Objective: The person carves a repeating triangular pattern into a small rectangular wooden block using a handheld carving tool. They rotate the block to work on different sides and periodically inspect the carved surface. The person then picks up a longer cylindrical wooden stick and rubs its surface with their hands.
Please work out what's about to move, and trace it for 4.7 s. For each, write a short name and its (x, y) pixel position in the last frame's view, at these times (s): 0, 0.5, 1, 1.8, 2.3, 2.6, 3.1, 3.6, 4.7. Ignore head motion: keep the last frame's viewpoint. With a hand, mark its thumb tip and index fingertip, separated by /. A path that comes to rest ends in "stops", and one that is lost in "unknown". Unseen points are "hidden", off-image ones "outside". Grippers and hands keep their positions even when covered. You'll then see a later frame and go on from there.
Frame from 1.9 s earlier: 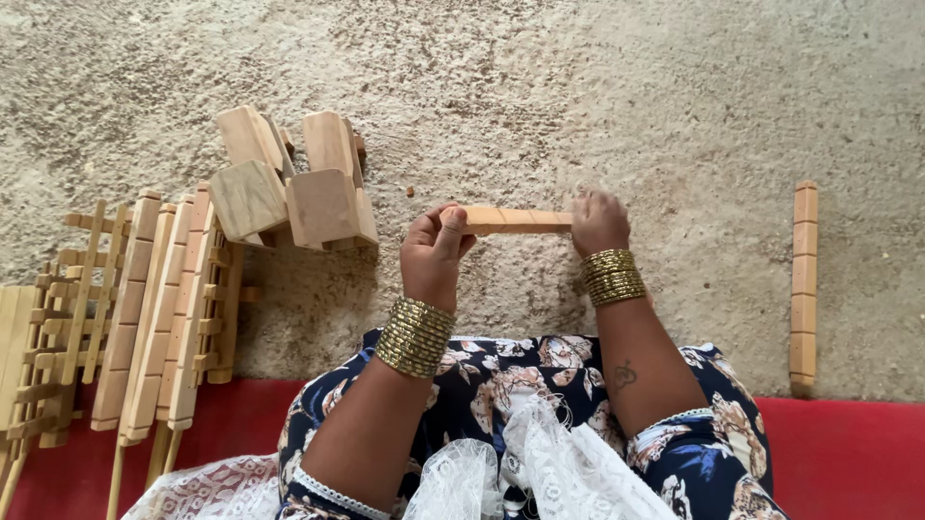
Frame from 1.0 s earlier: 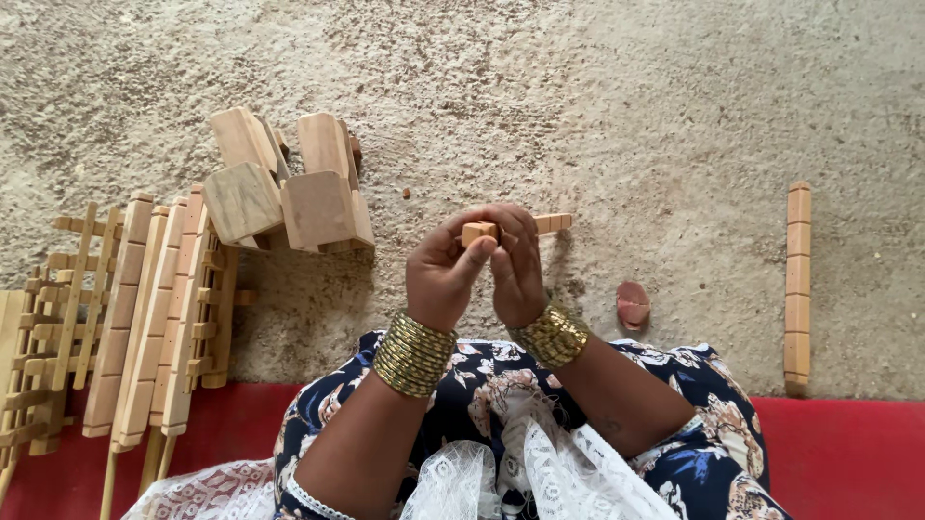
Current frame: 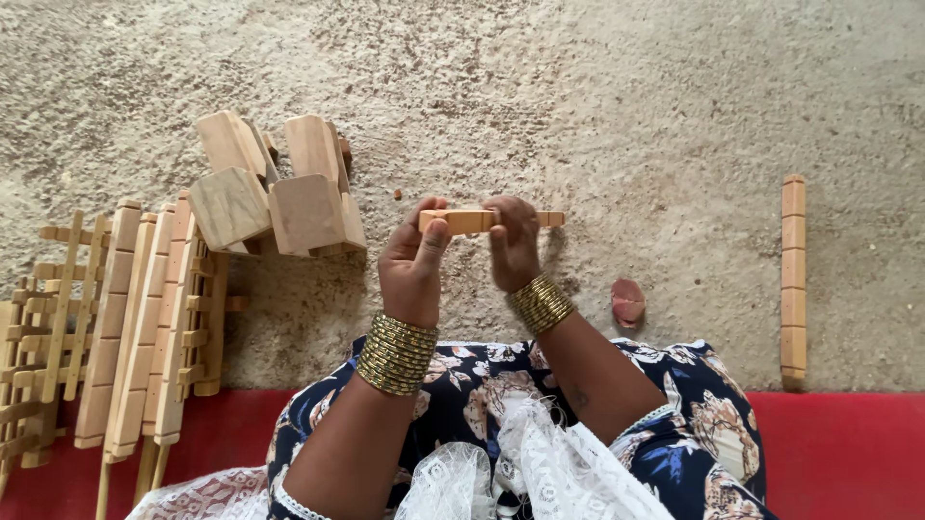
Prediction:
carved wooden stick: (491, 221) (480, 224) (474, 246) (349, 202) (348, 208) (342, 223) (346, 226) stops
folded reddish-brown sandpaper piece: (496, 218) (515, 229) (530, 237) (479, 275) (487, 259) (497, 241) (501, 251) (497, 264) (498, 250)
left hand: (436, 224)/(436, 199) (406, 228)/(409, 207) (401, 226)/(401, 243) (348, 220)/(393, 214) (354, 216)/(396, 213) (326, 223)/(378, 220) (330, 224)/(382, 221) (353, 213)/(390, 220) (351, 216)/(386, 223)
right hand: (495, 220)/(486, 207) (479, 216)/(477, 211) (520, 234)/(522, 224) (459, 301)/(471, 286) (479, 259)/(484, 263) (498, 236)/(493, 236) (493, 250)/(491, 246) (490, 275)/(489, 269) (486, 265)/(489, 257)

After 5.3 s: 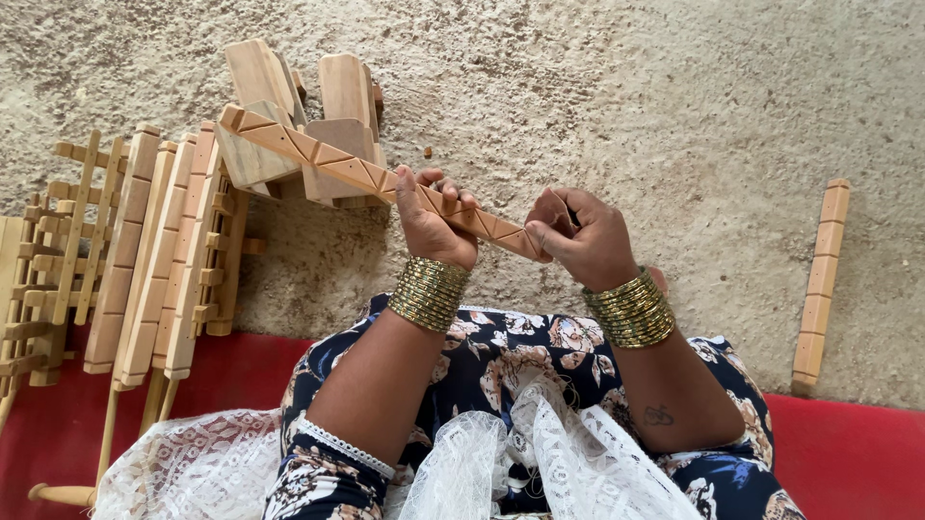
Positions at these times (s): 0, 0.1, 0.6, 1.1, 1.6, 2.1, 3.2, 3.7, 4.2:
folded reddish-brown sandpaper piece: (548, 214) (548, 214) (546, 214) (556, 232) (548, 227) (553, 228) (519, 253) (540, 211) (540, 210)
left hand: (400, 166)/(431, 179) (400, 166)/(431, 179) (400, 167)/(431, 178) (389, 169)/(420, 180) (406, 168)/(436, 179) (416, 168)/(447, 181) (427, 170)/(451, 185) (432, 175)/(456, 183) (442, 182)/(464, 186)
right hand: (532, 226)/(538, 209) (530, 227)/(535, 218) (530, 227)/(535, 216) (543, 246)/(551, 247) (546, 231)/(540, 223) (542, 232)/(541, 227) (503, 251)/(508, 249) (527, 220)/(533, 224) (528, 219)/(537, 223)

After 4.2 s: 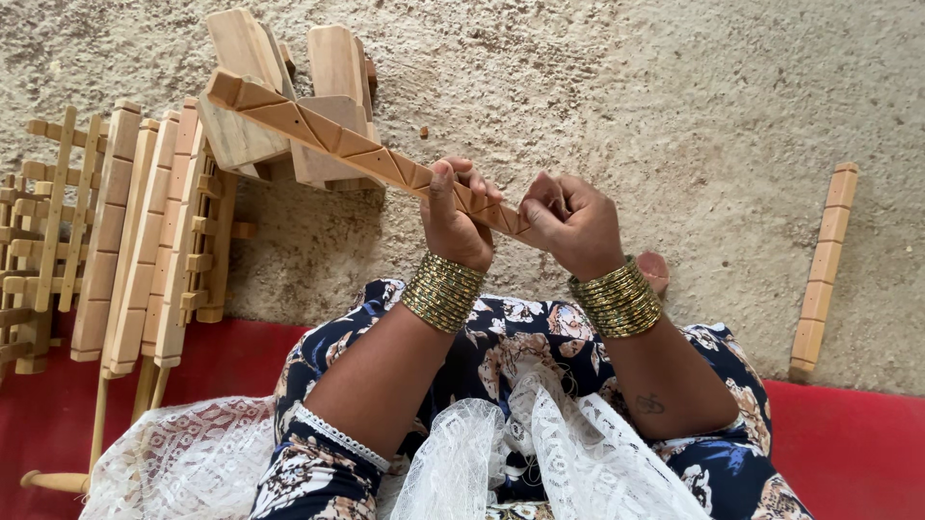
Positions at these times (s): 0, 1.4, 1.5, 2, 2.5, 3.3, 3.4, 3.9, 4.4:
carved wooden stick: (384, 163) (389, 155) (391, 155) (377, 156) (409, 148) (496, 159) (509, 167) (519, 180) (516, 192)
folded reddish-brown sandpaper piece: (542, 195) (525, 210) (525, 206) (535, 213) (526, 208) (530, 214) (538, 205) (538, 213) hidden
left hand: (439, 166)/(462, 170) (443, 160)/(462, 170) (447, 162)/(466, 173) (424, 153)/(445, 166) (428, 178)/(475, 177) (475, 171)/(523, 183) (490, 171)/(533, 189) (503, 175)/(531, 213) (506, 191)/(520, 203)
right hand: (530, 205)/(539, 209) (510, 214)/(513, 215) (511, 210)/(517, 211) (522, 219)/(520, 226) (509, 214)/(520, 220) (516, 216)/(518, 207) (523, 206)/(526, 199) (549, 190)/(538, 200) (499, 203)/(498, 165)

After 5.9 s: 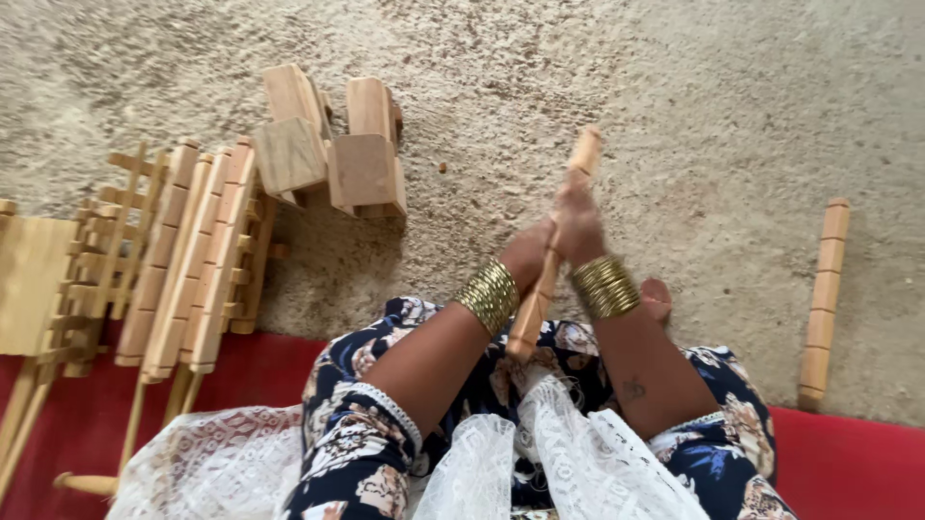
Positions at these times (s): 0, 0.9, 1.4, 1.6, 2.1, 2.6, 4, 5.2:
carved wooden stick: (556, 243) (531, 166) (611, 233) (569, 194) (600, 223) (520, 168) (152, 211) (162, 257)
folded reddish-brown sandpaper piece: hidden hidden (672, 173) hidden hidden hidden (175, 337) hidden
left hand: (549, 221)/(560, 248) (513, 205)/(535, 223) (593, 262)/(592, 280) (564, 235)/(563, 255) (571, 253)/(579, 272) (509, 205)/(535, 226) (138, 323)/(98, 294) (168, 313)/(169, 291)
right hand: (579, 176)/(558, 171) (522, 202)/(522, 181) (668, 148)/(641, 168) (580, 168)/(574, 161) (629, 165)/(617, 157) (529, 195)/(512, 212) (181, 355)/(153, 332) (185, 294)/(177, 280)

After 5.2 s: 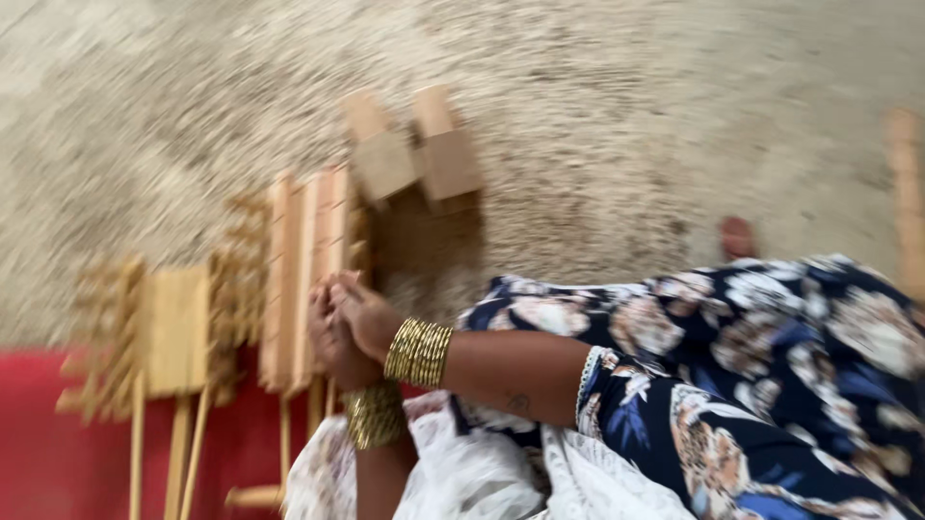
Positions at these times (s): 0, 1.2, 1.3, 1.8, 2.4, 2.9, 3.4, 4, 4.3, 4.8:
carved wooden stick: (909, 202) (909, 202) (909, 202) (915, 202) (866, 152) (667, 143) (609, 158) (618, 158) (644, 169) (607, 149)
folded reddish-brown sandpaper piece: hidden outside outside hidden hidden hidden hidden (644, 169) (657, 154) (668, 163)
left hand: (336, 306)/(331, 288) outside outside outside outside (730, 206)/(733, 183) (639, 176)/(640, 180) (635, 175)/(646, 178) (660, 185)/(668, 191) (628, 156)/(647, 166)
right hand: (339, 292)/(326, 283) outside outside outside outside (813, 172)/(792, 152) (632, 199)/(622, 178) (653, 167)/(652, 139) (674, 147)/(681, 121) (639, 178)/(634, 152)

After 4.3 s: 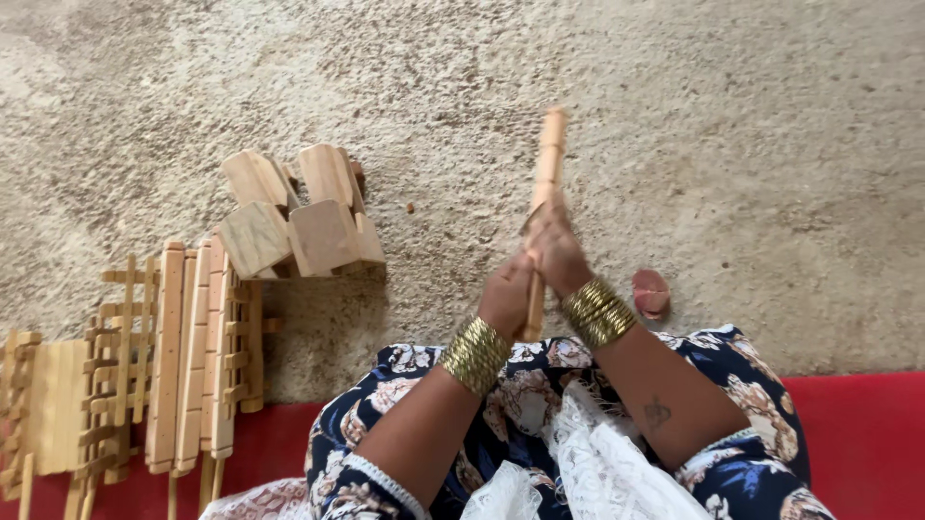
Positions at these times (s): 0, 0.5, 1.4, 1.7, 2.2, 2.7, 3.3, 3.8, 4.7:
carved wooden stick: (543, 224) (494, 210) (531, 252) (530, 251) (535, 254) (524, 251) (512, 239) (479, 239) (461, 251)
folded reddish-brown sandpaper piece: (530, 225) (530, 242) (528, 282) (526, 270) (526, 253) hidden hidden (543, 231) hidden
left hand: (525, 264)/(540, 266) (488, 235)/(511, 244) (510, 254)/(529, 269) (482, 243)/(524, 250) (537, 276)/(522, 257) (499, 258)/(493, 255) (480, 248)/(469, 232) (400, 225)/(408, 225) (368, 249)/(375, 257)
right hand: (542, 220)/(556, 188) (494, 262)/(495, 230) (532, 249)/(514, 251) (532, 241)/(519, 249) (527, 233)/(531, 236) (500, 267)/(491, 248) (495, 263)/(489, 235) (545, 238)/(535, 215) (491, 258)/(461, 236)

